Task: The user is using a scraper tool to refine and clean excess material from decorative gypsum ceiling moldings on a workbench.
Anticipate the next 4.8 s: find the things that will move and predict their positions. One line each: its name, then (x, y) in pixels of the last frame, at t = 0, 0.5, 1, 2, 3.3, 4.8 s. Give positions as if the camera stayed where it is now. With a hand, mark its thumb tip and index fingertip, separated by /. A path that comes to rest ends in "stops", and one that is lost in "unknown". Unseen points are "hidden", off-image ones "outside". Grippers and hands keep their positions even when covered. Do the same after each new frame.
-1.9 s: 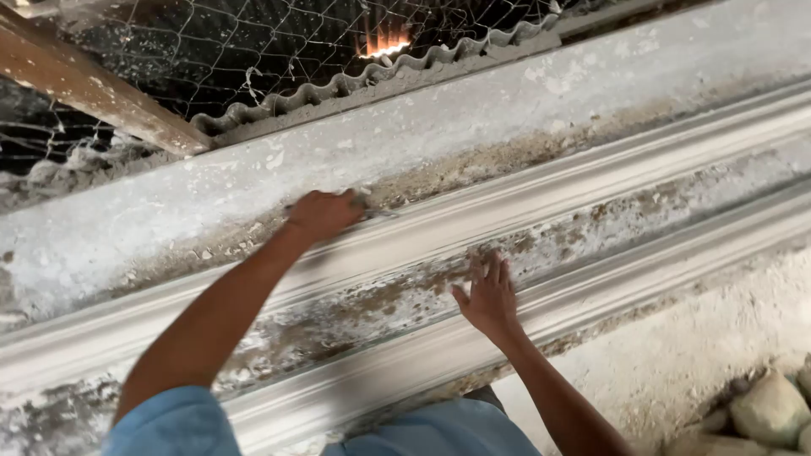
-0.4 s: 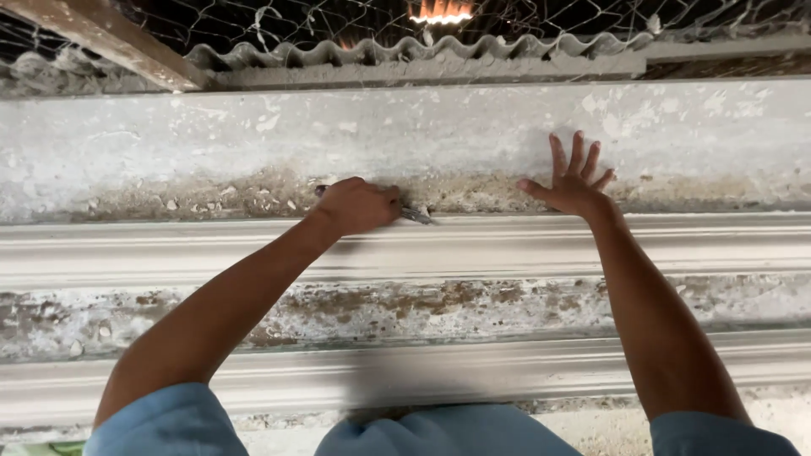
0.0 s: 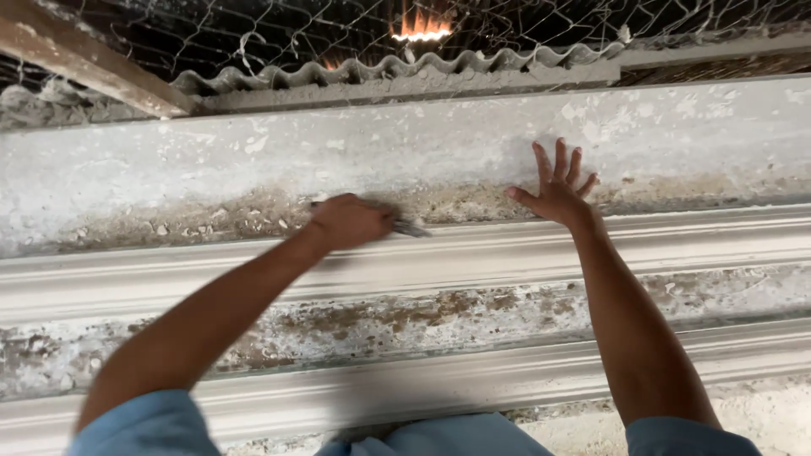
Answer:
purple-handled metal scraper: (393, 223) (420, 218) (425, 219) (403, 222) (457, 210) (606, 194)
left hand: (373, 232)/(369, 230) (408, 224)/(409, 221) (418, 227)/(409, 226) (400, 230)/(386, 225) (443, 218)/(448, 211) (595, 199)/(587, 198)
right hand: (510, 194)/(539, 143) (512, 192)/(542, 141) (512, 193)/(542, 142) (523, 185)/(547, 145) (667, 164)/(683, 130) (674, 164)/(689, 125)

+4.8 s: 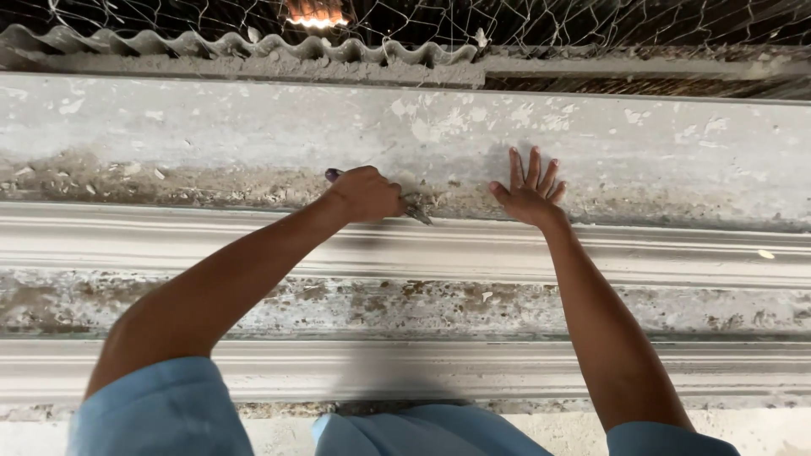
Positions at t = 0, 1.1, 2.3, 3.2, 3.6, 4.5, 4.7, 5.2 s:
purple-handled metal scraper: (405, 206) (367, 198) (480, 224) (538, 216) (612, 218) (620, 221) (703, 220) (677, 218)
left hand: (391, 210)/(390, 208) (368, 213)/(360, 198) (475, 236)/(470, 214) (534, 220)/(519, 216) (598, 213)/(588, 215) (618, 223)/(607, 216) (699, 221)/(691, 215) (672, 220)/(666, 216)
right hand: (490, 187)/(515, 151) (600, 310)/(622, 288) (635, 297)/(704, 292) (642, 300)/(711, 296) (643, 296)/(711, 295) (643, 294)/(711, 295) (635, 297)/(705, 296) outside

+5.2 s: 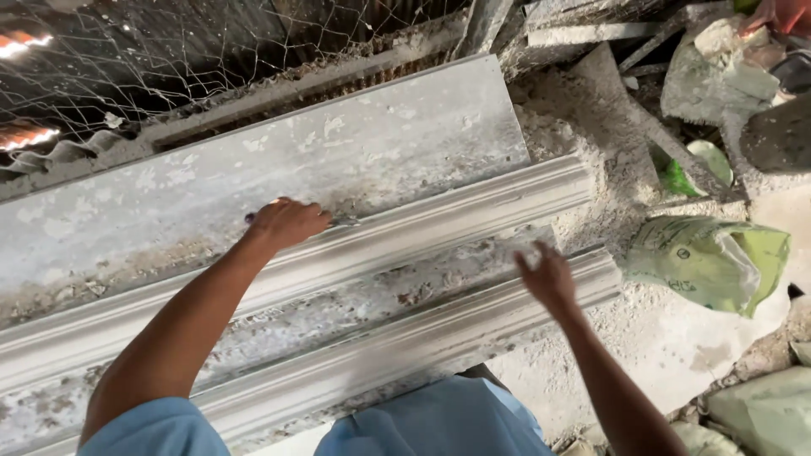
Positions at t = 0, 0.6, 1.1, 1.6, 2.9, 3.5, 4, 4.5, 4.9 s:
purple-handled metal scraper: (328, 220) (400, 203) (469, 184) (498, 171) (468, 113) (501, 119) (512, 131) (519, 124) (520, 137)
left hand: (319, 225)/(321, 221) (392, 208)/(387, 206) (467, 192)/(454, 186) (485, 172)/(483, 172) (502, 116)/(502, 85) (493, 127)/(501, 116) (514, 133)/(505, 142) (524, 142)/(524, 131) (505, 147)/(501, 146)
right hand: (514, 253)/(533, 240) (534, 242)/(556, 241) (530, 246)/(556, 245) (533, 241)/(557, 243) (530, 244)/(551, 247) (531, 241)/(553, 243) stops

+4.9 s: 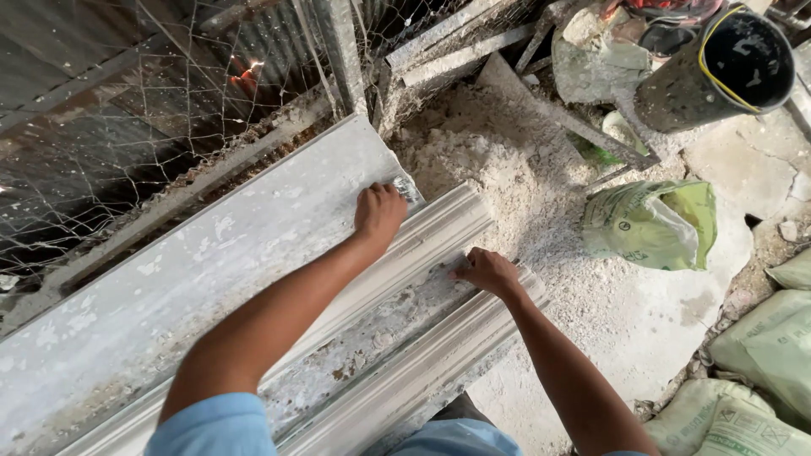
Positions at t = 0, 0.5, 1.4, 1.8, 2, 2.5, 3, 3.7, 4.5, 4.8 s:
purple-handled metal scraper: (398, 190) (380, 253) (341, 394) outside outside outside outside outside outside outside
left hand: (387, 204)/(384, 203) (397, 170)/(397, 177) (339, 424)/(327, 405) outside outside outside outside outside outside outside
right hand: (449, 277)/(473, 268) (450, 282)/(473, 273) (470, 265)/(485, 257) (389, 349)/(409, 340) outside outside outside outside outside outside

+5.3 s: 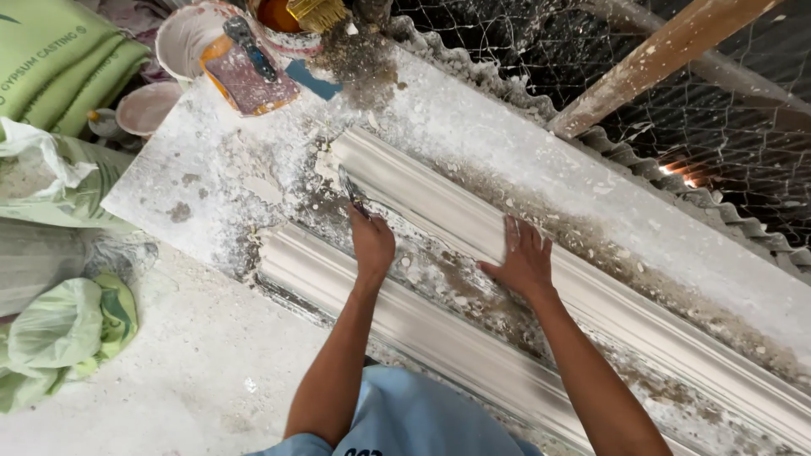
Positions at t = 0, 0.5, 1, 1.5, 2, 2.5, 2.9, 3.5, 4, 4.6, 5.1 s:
purple-handled metal scraper: (354, 198) (352, 197) (364, 208) (350, 238) (335, 208) (337, 182) (338, 179) (377, 199) (381, 203) (467, 262) (408, 225)
left hand: (376, 221)/(356, 207) (369, 210)/(348, 195) (375, 223)/(355, 203) (353, 258)/(337, 242) (318, 234)/(327, 207) (311, 192)/(326, 188) (315, 187)/(331, 187) (352, 207)/(369, 205) (361, 213)/(379, 217) (443, 267)/(459, 265) (385, 233)/(408, 231)
right hand: (478, 267)/(510, 215) (478, 273)/(508, 226) (519, 319)/(541, 304) (515, 325)/(537, 312) (525, 316)/(532, 330) (490, 303)/(534, 299) (494, 305)/(536, 303) (498, 307)/(539, 304) (497, 301)/(538, 299) (495, 301)/(537, 302) (493, 300)/(546, 316)

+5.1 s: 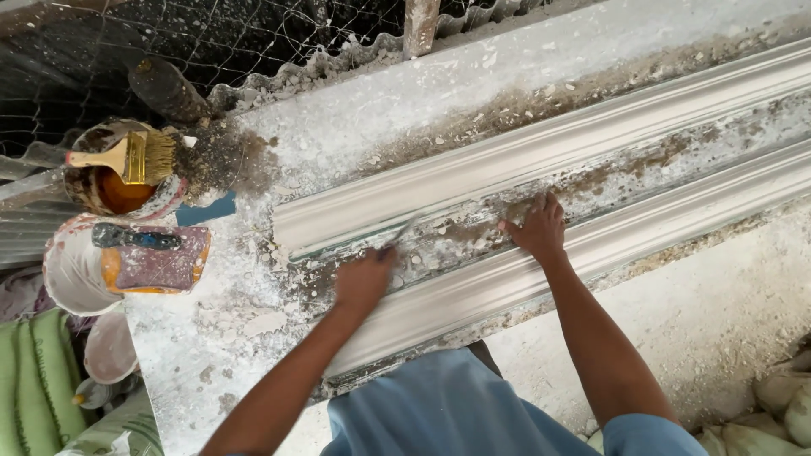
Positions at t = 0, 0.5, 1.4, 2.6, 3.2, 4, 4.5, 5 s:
purple-handled metal scraper: (389, 244) (383, 242) (456, 211) (617, 167) (570, 179) (580, 180) (658, 157) (718, 135)
left hand: (381, 268)/(394, 248) (377, 264)/(385, 251) (436, 241)/(455, 220) (614, 184)/(624, 173) (557, 201)/(570, 190) (571, 198)/(582, 186) (652, 175)/(655, 165) (714, 151)/(723, 145)
right hand: (498, 223)/(543, 193) (498, 222)/(545, 193) (588, 204)/(614, 176) (668, 167)/(692, 159) (677, 166)/(681, 156) (685, 173)/(680, 164) (695, 172)/(692, 166) (786, 156)/(782, 148)

